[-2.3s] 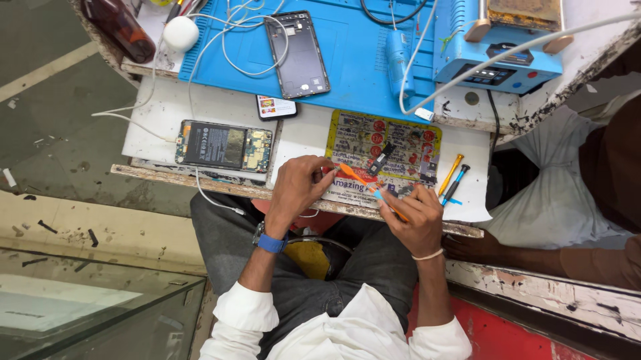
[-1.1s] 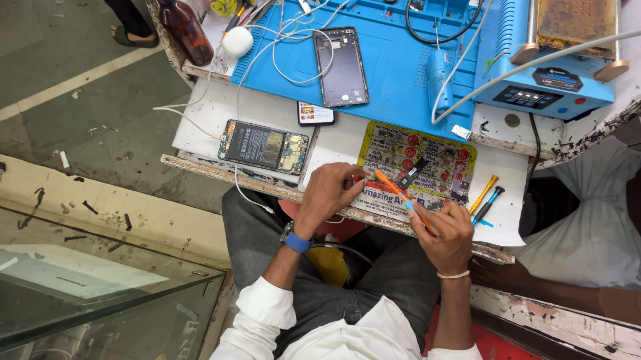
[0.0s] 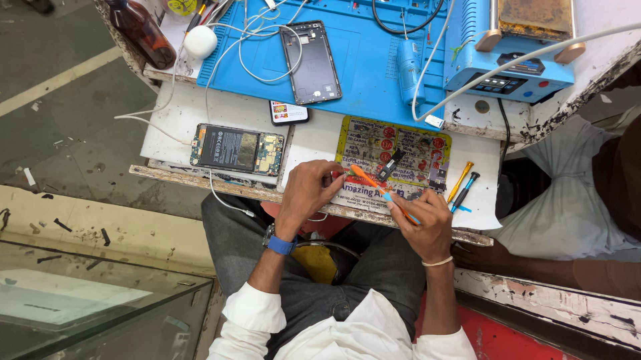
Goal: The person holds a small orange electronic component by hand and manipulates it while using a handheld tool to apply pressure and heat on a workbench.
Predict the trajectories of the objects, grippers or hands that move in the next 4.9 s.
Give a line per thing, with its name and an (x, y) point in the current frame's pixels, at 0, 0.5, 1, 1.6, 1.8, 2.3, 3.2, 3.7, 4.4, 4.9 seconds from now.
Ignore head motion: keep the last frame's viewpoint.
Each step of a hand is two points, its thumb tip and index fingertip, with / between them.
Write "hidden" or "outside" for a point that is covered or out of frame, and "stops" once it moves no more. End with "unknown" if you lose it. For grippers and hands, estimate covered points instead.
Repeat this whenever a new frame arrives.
orange toothbrush with blue band: (385, 194) (387, 194) (388, 195) (386, 198) (387, 195) (387, 196) (391, 195) (393, 194) (396, 187) (398, 186)
right hand: (390, 203)/(393, 192) (392, 202)/(395, 191) (393, 203)/(395, 193) (391, 207)/(394, 196) (392, 204)/(395, 193) (392, 204)/(396, 194) (395, 203)/(399, 194) (397, 202)/(401, 194) (404, 194)/(405, 181) (407, 193)/(406, 181)

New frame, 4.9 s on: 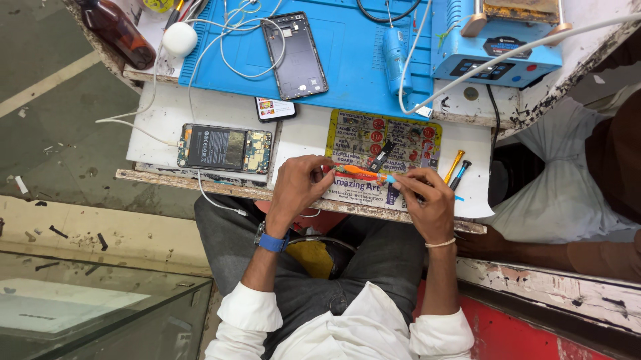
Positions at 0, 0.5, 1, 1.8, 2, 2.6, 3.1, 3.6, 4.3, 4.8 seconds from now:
right hand: (395, 184)/(394, 172) (394, 181)/(394, 172) (392, 182)/(393, 171) (385, 182)/(386, 171) (390, 182)/(391, 171) (391, 183)/(387, 171) (408, 190)/(397, 172) (398, 189)/(392, 173) stops

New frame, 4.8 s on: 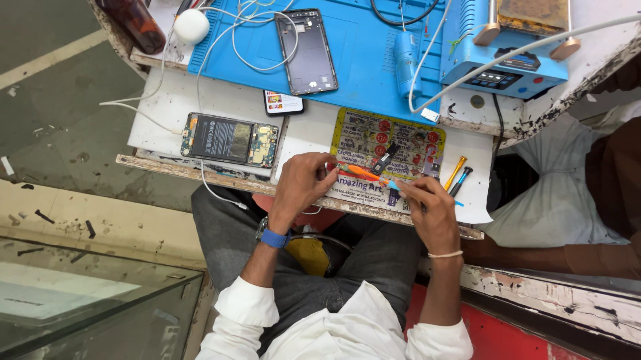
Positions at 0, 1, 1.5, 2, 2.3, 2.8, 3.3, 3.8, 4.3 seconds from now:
orange toothbrush with blue band: (389, 183) (389, 182) (388, 181) (386, 181) (381, 178) (374, 176) (380, 177) stops
right hand: (403, 193)/(397, 178) (402, 193)/(396, 177) (403, 192)/(395, 175) (401, 191)/(393, 175) (400, 191)/(391, 173) (395, 188)/(382, 171) (401, 189)/(388, 172) stops

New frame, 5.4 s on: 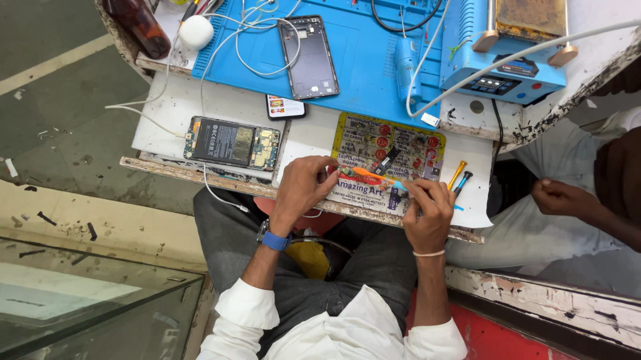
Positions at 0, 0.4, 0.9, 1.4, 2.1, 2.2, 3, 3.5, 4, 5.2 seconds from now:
right hand: (415, 193)/(406, 179) (416, 195)/(406, 180) (405, 195)/(393, 178) (413, 194)/(403, 178) (413, 192)/(402, 178) (410, 195)/(398, 178) (411, 196)/(397, 179) (415, 195)/(401, 176) (408, 194)/(395, 175) (415, 187)/(401, 186)

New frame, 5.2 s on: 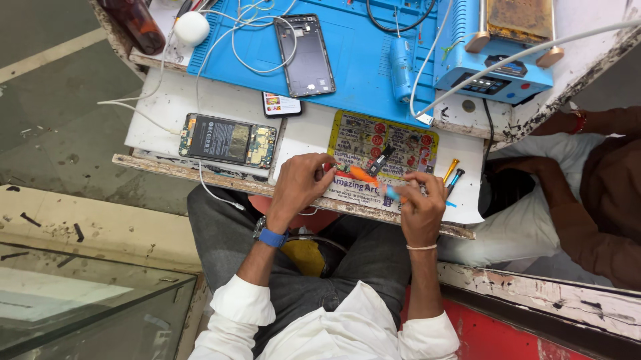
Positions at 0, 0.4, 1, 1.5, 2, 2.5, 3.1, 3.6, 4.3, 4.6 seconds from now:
orange toothbrush with blue band: (387, 190) (384, 207) (378, 183) (375, 185) (377, 184) (379, 184) (382, 181) (377, 184) stops
right hand: (408, 184)/(395, 182) (387, 197)/(384, 185) (374, 185)/(371, 174) (369, 188)/(366, 178) (371, 184)/(370, 176) (372, 182)/(374, 175) (376, 179)/(377, 172) (370, 183)/(371, 177) (374, 182)/(375, 174) (372, 186)/(372, 178)

